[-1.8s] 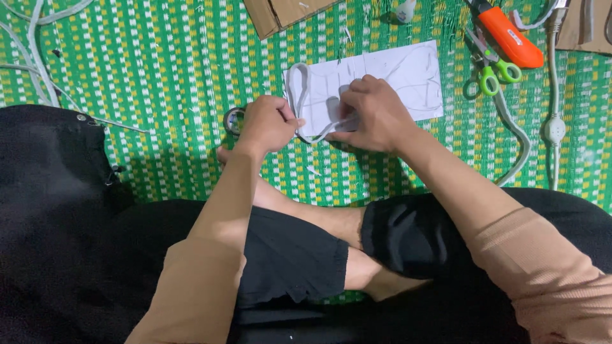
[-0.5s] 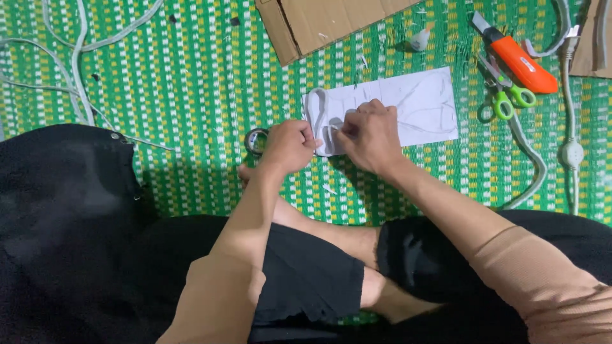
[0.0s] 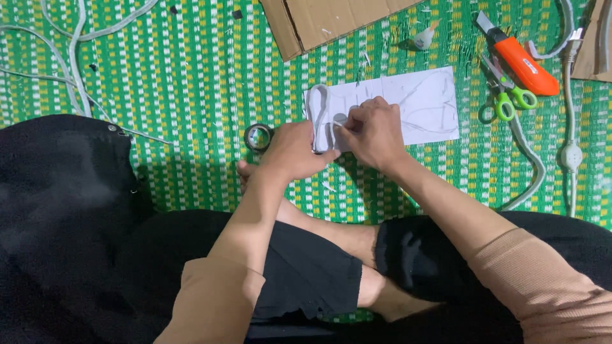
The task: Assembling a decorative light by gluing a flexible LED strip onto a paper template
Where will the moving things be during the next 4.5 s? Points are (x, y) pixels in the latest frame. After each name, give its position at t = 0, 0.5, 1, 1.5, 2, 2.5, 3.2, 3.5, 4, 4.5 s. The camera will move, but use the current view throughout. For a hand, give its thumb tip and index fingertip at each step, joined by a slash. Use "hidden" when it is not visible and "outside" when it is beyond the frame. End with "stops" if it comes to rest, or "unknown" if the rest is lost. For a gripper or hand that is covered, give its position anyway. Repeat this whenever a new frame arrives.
left hand: (333, 150)/(316, 149) (335, 148)/(309, 154) (330, 145)/(309, 150) (322, 137)/(310, 147) (319, 137)/(302, 151) (319, 137)/(302, 149) (321, 139)/(305, 151) (321, 138)/(305, 153) (324, 137)/(310, 146) (326, 138)/(311, 153)
right hand: (342, 129)/(351, 133) (341, 129)/(351, 133) (342, 126)/(351, 130) (339, 126)/(351, 128) (366, 129)/(367, 118) (359, 144)/(363, 145) (358, 126)/(366, 129) (360, 125)/(366, 125) (356, 125)/(365, 126) (333, 122)/(358, 119)

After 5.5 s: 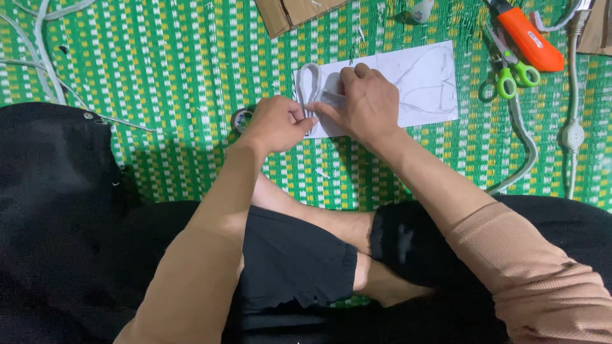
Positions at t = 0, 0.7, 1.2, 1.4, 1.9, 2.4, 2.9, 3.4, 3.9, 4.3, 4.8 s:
small glue bottle: (422, 11) (422, 11) (422, 11) (422, 11) (422, 11) outside (351, 135) (337, 122) (336, 125) (339, 124) (336, 131)
right hand: (314, 104)/(346, 92) (311, 106)/(344, 92) (322, 108)/(339, 95) (335, 101)/(337, 96) (415, 32)/(453, 3) (430, 1)/outside (359, 144)/(358, 138) (345, 133)/(346, 125) stops

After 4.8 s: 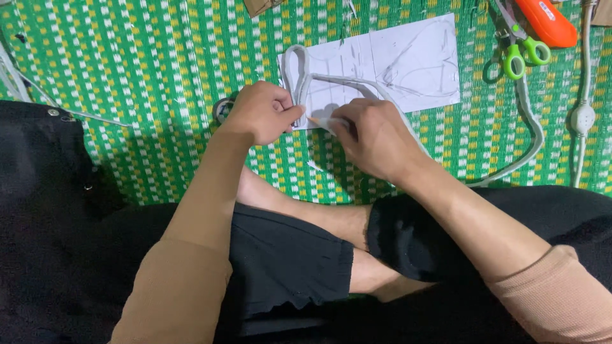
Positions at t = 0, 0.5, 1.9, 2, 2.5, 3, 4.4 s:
small glue bottle: (327, 123) (328, 114) (332, 107) (332, 95) (322, 117) (329, 97) outside
right hand: (337, 123)/(335, 119) (339, 112)/(336, 108) (344, 101)/(340, 106) (345, 95)/(342, 100) (334, 114)/(337, 116) (355, 97)/(353, 96) outside

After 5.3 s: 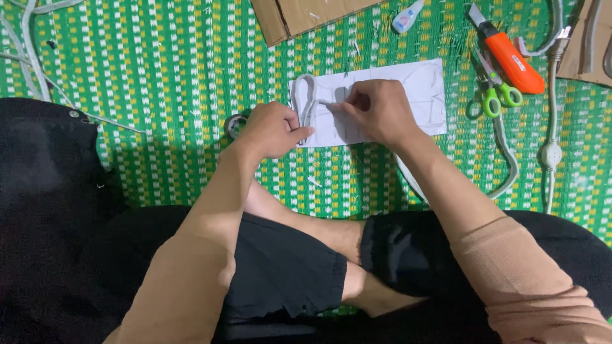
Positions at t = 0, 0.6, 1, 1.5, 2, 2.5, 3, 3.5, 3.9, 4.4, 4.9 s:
white flexible LED strip: (318, 101) (319, 100) (319, 101) (329, 105) (321, 100) (317, 100) (316, 100) (318, 102) (321, 99) (318, 106) (318, 107)
right hand: (342, 107)/(350, 107) (338, 114)/(347, 120) (343, 121)/(346, 121) (391, 138)/(397, 131) (377, 130)/(379, 124) (370, 125)/(375, 124) (371, 118)/(377, 114) (320, 106)/(355, 99) (306, 111)/(360, 74) (311, 124)/(356, 85) (308, 123)/(350, 88)

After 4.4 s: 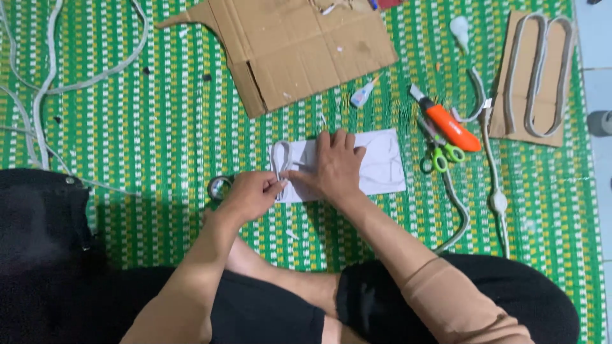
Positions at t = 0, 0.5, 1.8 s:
right hand: (284, 178)/(321, 146) (281, 177)/(317, 149) (358, 103)/(375, 108)

